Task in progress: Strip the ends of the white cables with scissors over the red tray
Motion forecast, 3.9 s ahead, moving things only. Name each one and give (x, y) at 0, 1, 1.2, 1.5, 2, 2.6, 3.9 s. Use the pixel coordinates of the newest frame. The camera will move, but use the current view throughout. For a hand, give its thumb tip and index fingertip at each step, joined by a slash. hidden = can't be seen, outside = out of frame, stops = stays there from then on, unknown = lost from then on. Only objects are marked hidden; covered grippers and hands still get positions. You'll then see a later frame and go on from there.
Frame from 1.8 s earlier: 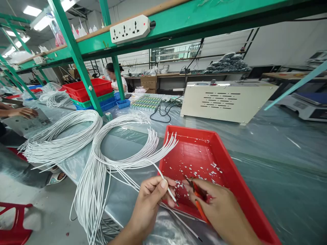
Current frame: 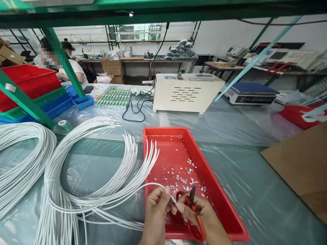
orange-handled scissors: (192, 211) (195, 237) (195, 239) (193, 238) (196, 237) (197, 241) (200, 227)
single white cable: (153, 184) (153, 185) (152, 185) (152, 185) (154, 184) (152, 188) (152, 203)
left hand: (170, 187)/(173, 201) (167, 192)/(176, 201) (166, 192)/(175, 200) (166, 192)/(175, 199) (165, 192)/(176, 199) (165, 195)/(176, 200) (168, 208)/(178, 210)
right hand: (174, 209)/(177, 214) (193, 235)/outside (195, 237)/outside (192, 235)/outside (189, 239)/outside (195, 244)/outside (183, 215)/(188, 223)

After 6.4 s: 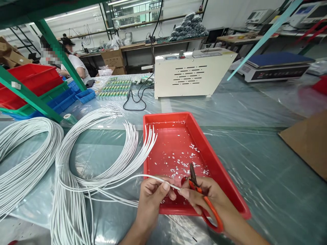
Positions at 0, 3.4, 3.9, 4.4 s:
orange-handled scissors: (200, 196) hidden hidden (186, 220)
single white cable: (152, 177) (147, 171) (146, 170) (149, 169)
left hand: (169, 182)/(173, 182) (163, 178)/(169, 186) stops

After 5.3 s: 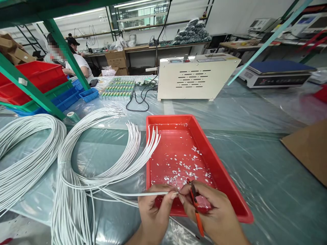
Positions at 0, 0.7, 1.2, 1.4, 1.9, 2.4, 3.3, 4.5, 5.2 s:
orange-handled scissors: (196, 206) (188, 207) (213, 202) (214, 202) (214, 217) (218, 214) (197, 206) (207, 214) (213, 210)
single white cable: (152, 194) (153, 193) (155, 185) (159, 190) (163, 191) (162, 183) (157, 193) (158, 178) (138, 193)
left hand: (171, 193)/(176, 192) (173, 190)/(175, 192) (173, 183)/(176, 188) (177, 188)/(181, 188) (182, 190)/(189, 197) (179, 188)/(187, 192) (174, 196)/(183, 192) (171, 186)/(180, 195) (182, 194)/(190, 193)
right hand: (182, 197)/(183, 199) (188, 206)/(182, 207) (200, 190)/(201, 195) (192, 195)/(187, 195) (209, 209)/(194, 205) (193, 203)/(192, 206) (194, 201)/(187, 200) (194, 208)/(194, 208) (194, 196)/(199, 209)

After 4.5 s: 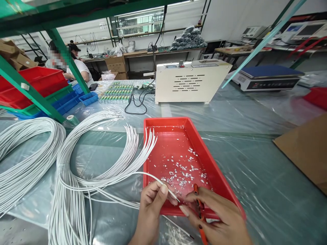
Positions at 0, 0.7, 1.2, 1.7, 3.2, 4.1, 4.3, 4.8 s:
orange-handled scissors: (199, 211) (204, 206) (190, 194) (188, 192) (188, 192) (193, 195) (193, 194) (193, 200)
single white cable: (154, 178) (134, 191) (128, 193) (130, 193) (130, 195) stops
left hand: (166, 185)/(174, 194) (176, 192)/(183, 191) (168, 183)/(166, 183) (165, 183)/(173, 189) (169, 190)/(176, 190) (168, 190)/(175, 192) (169, 192)/(174, 194) (171, 195)/(178, 196)
right hand: (188, 206)/(187, 205) (187, 193)/(191, 205) (182, 188)/(190, 193) (180, 185)/(191, 193) (182, 187)/(192, 195) (174, 189)/(176, 192) (169, 191)/(170, 194) (179, 192)/(181, 198)

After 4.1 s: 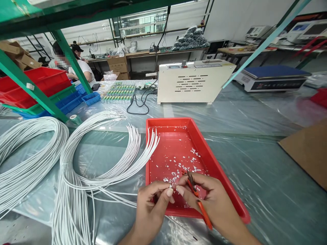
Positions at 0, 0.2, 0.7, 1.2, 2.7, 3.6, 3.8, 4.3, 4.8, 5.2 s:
orange-handled scissors: (196, 195) (196, 195) (197, 200) (193, 206) (202, 204) (204, 199) (207, 199) (195, 199) stops
left hand: (171, 190)/(178, 192) (172, 192)/(177, 194) (174, 196)/(181, 196) (173, 194)/(182, 193) (175, 196)/(181, 191) (179, 190)/(184, 192) (176, 188)/(180, 186) (176, 190)/(181, 189) (178, 191)/(183, 189) (178, 192)/(182, 192)
right hand: (178, 190)/(179, 192) (172, 192)/(174, 194) (182, 193)/(184, 198) (187, 204)/(185, 208) (184, 193)/(184, 194) (186, 185)/(193, 196) (187, 191)/(193, 190) (184, 193)/(198, 201) (184, 192)/(198, 200) (187, 191)/(199, 201)

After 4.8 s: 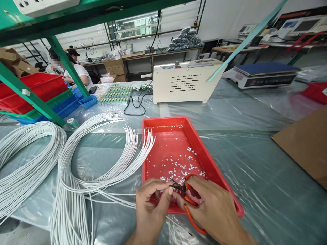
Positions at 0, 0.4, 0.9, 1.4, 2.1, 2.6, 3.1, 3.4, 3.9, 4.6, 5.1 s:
orange-handled scissors: (188, 195) (188, 195) (187, 194) (187, 194) (199, 206) (193, 191) (192, 189) (197, 194) (194, 202) (196, 207) (202, 202)
right hand: (178, 190)/(191, 197) (181, 189)/(193, 198) (181, 189)/(192, 197) (181, 188)/(191, 196) (177, 191)/(186, 197) (172, 195)/(174, 188) (176, 189)/(175, 190) (176, 191)/(175, 188) (181, 193)/(179, 195) (181, 194)/(184, 201) (185, 187)/(188, 197)

